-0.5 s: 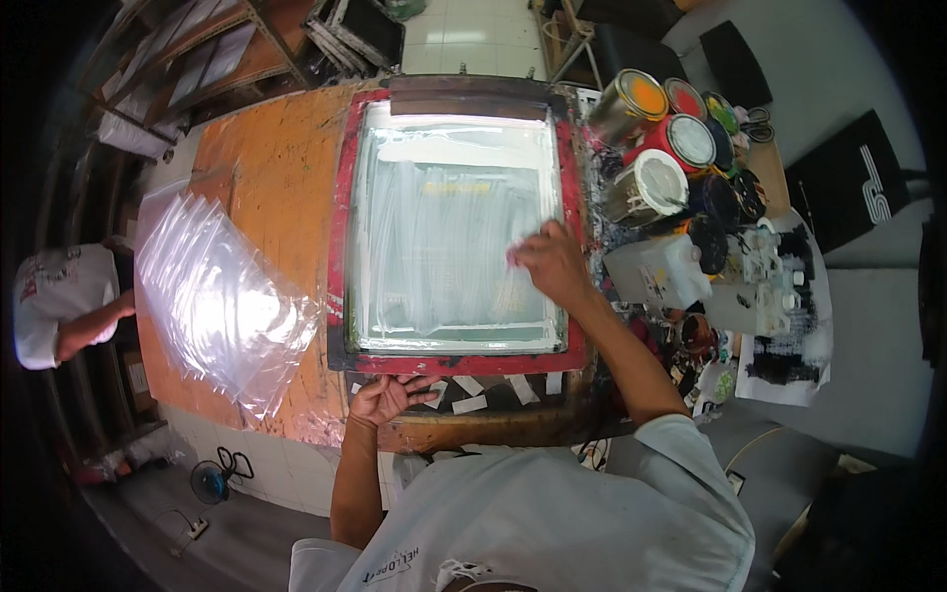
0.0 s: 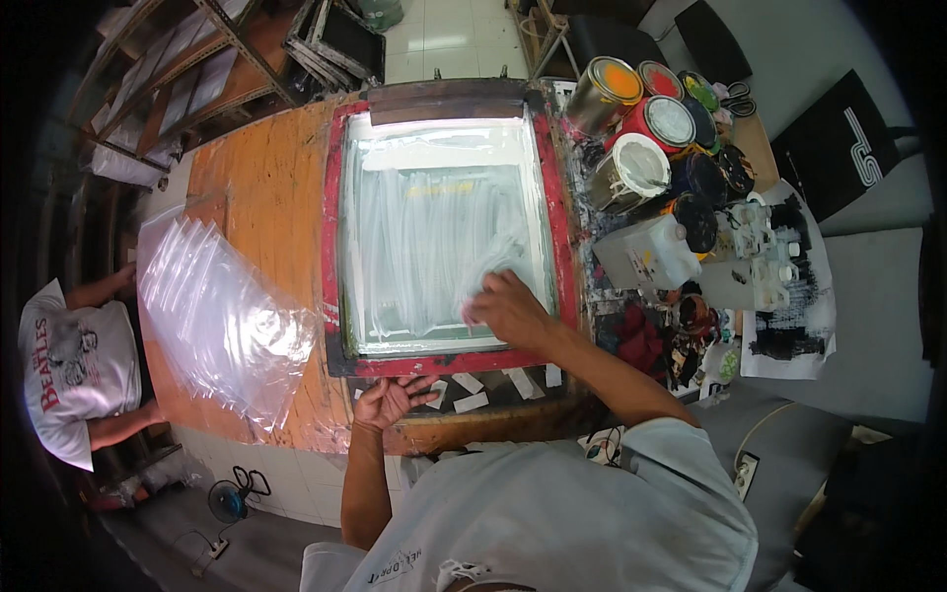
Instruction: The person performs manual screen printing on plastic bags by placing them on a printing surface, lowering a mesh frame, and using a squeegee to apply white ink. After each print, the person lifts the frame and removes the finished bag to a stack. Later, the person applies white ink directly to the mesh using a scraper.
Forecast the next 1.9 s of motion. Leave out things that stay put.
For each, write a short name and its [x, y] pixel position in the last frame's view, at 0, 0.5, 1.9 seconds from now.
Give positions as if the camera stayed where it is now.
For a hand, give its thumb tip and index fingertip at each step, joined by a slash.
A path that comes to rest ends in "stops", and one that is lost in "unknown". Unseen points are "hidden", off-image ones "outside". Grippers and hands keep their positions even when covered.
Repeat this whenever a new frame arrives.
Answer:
small pinkish-white wiping rag: [472, 312] [498, 202] [526, 298]
right hand: [495, 308]/[482, 314] [507, 216]/[492, 219] [536, 296]/[523, 295]

